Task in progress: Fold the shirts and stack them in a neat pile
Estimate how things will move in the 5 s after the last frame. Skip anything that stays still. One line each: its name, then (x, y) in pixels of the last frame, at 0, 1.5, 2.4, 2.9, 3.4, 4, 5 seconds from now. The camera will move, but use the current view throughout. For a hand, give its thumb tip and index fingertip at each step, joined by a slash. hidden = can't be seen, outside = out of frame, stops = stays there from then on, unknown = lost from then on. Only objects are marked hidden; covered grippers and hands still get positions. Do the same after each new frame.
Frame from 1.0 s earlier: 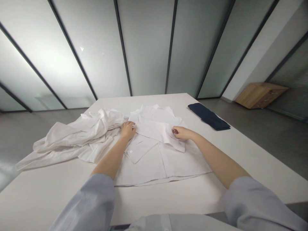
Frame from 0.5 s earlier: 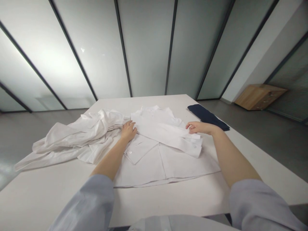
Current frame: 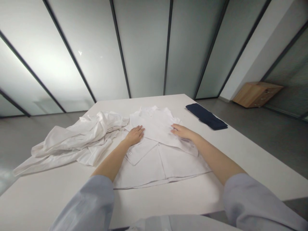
white button-up shirt: (157, 142) (158, 151) (158, 150) (158, 150) (158, 151) (159, 156) (158, 160)
left hand: (142, 134)/(144, 130) (133, 115)/(131, 112) (127, 126)/(128, 126) (135, 126)/(134, 122) (142, 129)/(138, 125) (146, 128)/(143, 123) (141, 122)/(141, 122)
right hand: (171, 131)/(170, 127) (173, 130)/(172, 129) (174, 130)/(172, 128) (172, 127)/(172, 125) (168, 128)/(172, 123) (164, 126)/(166, 121) (165, 120)/(163, 120)

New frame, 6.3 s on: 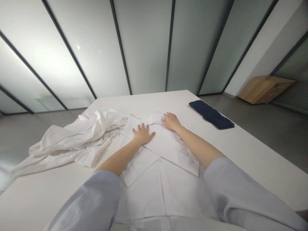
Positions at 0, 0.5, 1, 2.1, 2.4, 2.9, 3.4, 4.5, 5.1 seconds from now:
white button-up shirt: (158, 155) (157, 138) (156, 129) (157, 126) (157, 127) (157, 127) (157, 127) (156, 124) (156, 121)
left hand: (155, 132)/(148, 125) (152, 124)/(147, 119) (151, 126)/(145, 121) (145, 137)/(143, 130) (144, 137)/(143, 131) (144, 137)/(143, 132) (143, 136)/(142, 136) (147, 142)/(149, 134) (140, 138)/(145, 131)
right hand: (162, 119)/(164, 114) (158, 129)/(161, 122) (162, 120)/(163, 115) (171, 135)/(171, 129) (171, 135)/(171, 128) (171, 135)/(172, 129) (170, 136)/(170, 137) (164, 147)/(163, 138) (175, 136)/(168, 131)

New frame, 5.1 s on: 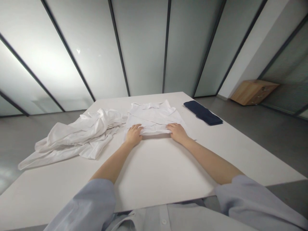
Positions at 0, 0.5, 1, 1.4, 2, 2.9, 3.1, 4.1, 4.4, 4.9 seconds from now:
white button-up shirt: (154, 119) (154, 119) (153, 124) (154, 118) (153, 128) (154, 125) (153, 125) (153, 126) (152, 125) (154, 122)
left hand: (139, 135)/(144, 129) (132, 130)/(134, 127) (135, 130)/(134, 134) (126, 111)/(128, 113) (134, 126)/(134, 128) (136, 110)/(134, 104) (144, 123)/(140, 120) (145, 131)/(143, 126) (145, 132)/(143, 126) (144, 129)/(142, 125)
right hand: (172, 133)/(165, 129) (181, 126)/(175, 120) (177, 128)/(175, 129) (181, 113)/(177, 110) (172, 125)/(172, 125) (167, 106)/(168, 101) (163, 120)/(163, 117) (167, 126)/(170, 124) (167, 124)/(167, 122) (156, 135)/(153, 133)

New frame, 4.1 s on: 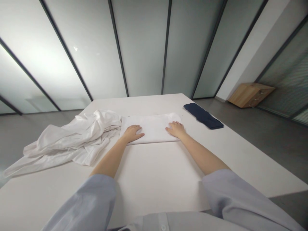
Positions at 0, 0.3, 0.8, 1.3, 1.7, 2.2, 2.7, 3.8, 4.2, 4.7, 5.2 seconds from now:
white button-up shirt: (152, 128) (151, 128) (153, 124) (153, 127) (154, 134) (154, 135) (153, 136) (152, 137) (152, 134) (150, 97) (151, 125)
left hand: (143, 134)/(141, 129) (144, 135)/(142, 129) (143, 132)/(141, 127) (152, 135)/(148, 133) (142, 127)/(142, 128) (141, 131)/(139, 128) (140, 127)/(133, 118) (139, 130)/(139, 126) (137, 122)/(138, 120) (132, 95)/(133, 90) (137, 137)/(141, 130)
right hand: (166, 128)/(169, 127) (166, 127)/(166, 124) (155, 138)/(152, 136) (164, 127)/(165, 126) (168, 126)/(168, 124) (166, 126)/(166, 125) (166, 127)/(166, 118) (168, 129)/(163, 124) (168, 120)/(165, 119) (168, 97)/(165, 93) (167, 135)/(161, 128)

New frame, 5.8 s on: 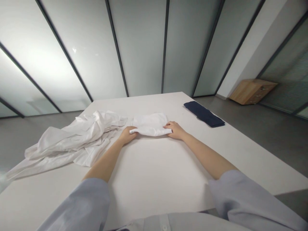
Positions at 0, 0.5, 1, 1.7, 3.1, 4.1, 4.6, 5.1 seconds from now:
white button-up shirt: (150, 125) (151, 125) (152, 126) (151, 127) (147, 129) (185, 119) (194, 115) (202, 112)
left hand: (138, 134)/(139, 131) (134, 132)/(138, 130) (133, 126)/(134, 132) (132, 128)/(131, 122) (136, 127)/(131, 123) (132, 128)/(132, 126) (131, 129)/(131, 127) (133, 130)/(132, 127)
right hand: (167, 134)/(163, 129) (168, 130)/(163, 129) (167, 124)/(167, 126) (169, 124)/(167, 119) (151, 130)/(153, 125) (184, 116)/(190, 116) unknown

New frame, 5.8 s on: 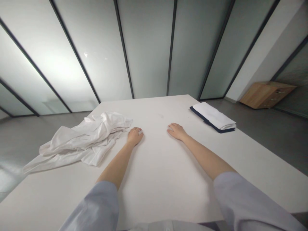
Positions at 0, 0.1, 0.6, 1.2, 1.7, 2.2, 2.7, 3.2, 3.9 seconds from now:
left hand: (142, 133)/(141, 130) (142, 133)/(141, 130) (142, 134)/(142, 131) (142, 134)/(142, 131) (142, 134)/(142, 131) (142, 134)/(141, 131) (142, 134)/(141, 131) (142, 134)/(141, 131) (140, 131)/(138, 124)

